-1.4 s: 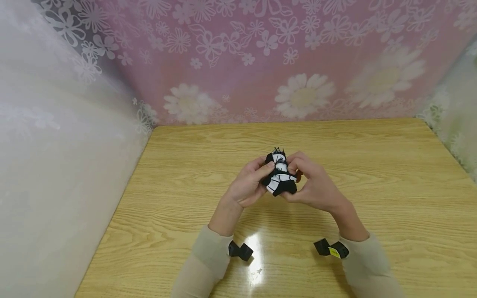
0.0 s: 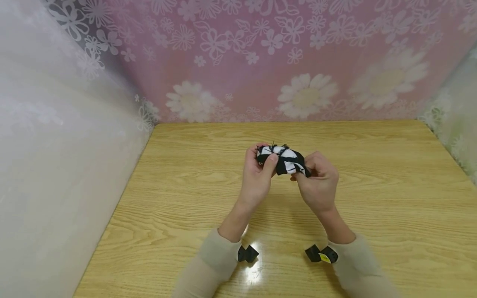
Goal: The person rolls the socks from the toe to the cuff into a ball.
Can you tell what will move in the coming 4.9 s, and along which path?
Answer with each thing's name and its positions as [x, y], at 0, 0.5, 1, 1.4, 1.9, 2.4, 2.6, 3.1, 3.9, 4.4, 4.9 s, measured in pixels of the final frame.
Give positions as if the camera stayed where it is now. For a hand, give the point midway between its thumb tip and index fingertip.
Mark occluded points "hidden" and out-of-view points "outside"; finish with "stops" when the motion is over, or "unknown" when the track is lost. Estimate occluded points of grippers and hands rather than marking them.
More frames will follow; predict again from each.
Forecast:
black and white patterned socks: [283, 160] [290, 160] [297, 167] [290, 161] [281, 155] [285, 167] [286, 167] [284, 163] [286, 160] [284, 159] [288, 160]
left hand: [276, 151] [283, 157] [300, 176] [294, 169] [285, 163] [287, 177] [287, 178] [284, 170] [285, 159] [282, 156] [280, 152]
right hand: [303, 171] [320, 174] [322, 169] [314, 169] [296, 166] [299, 152] [297, 157] [300, 153] [298, 152] [295, 152] [295, 158]

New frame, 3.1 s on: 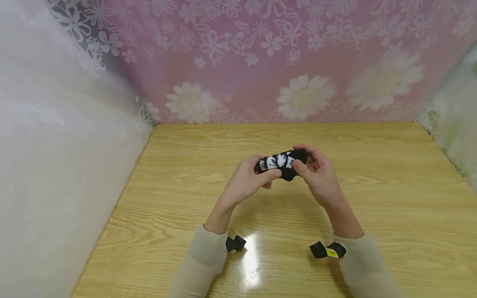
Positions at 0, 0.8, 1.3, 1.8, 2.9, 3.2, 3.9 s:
black and white patterned socks: [282, 164] [284, 161] [282, 160] [285, 162] [282, 171] stops
left hand: [282, 172] [282, 160] [280, 157] [278, 154] [273, 166] stops
right hand: [297, 155] [296, 153] [293, 153] [292, 160] [299, 165] [298, 167] [297, 169]

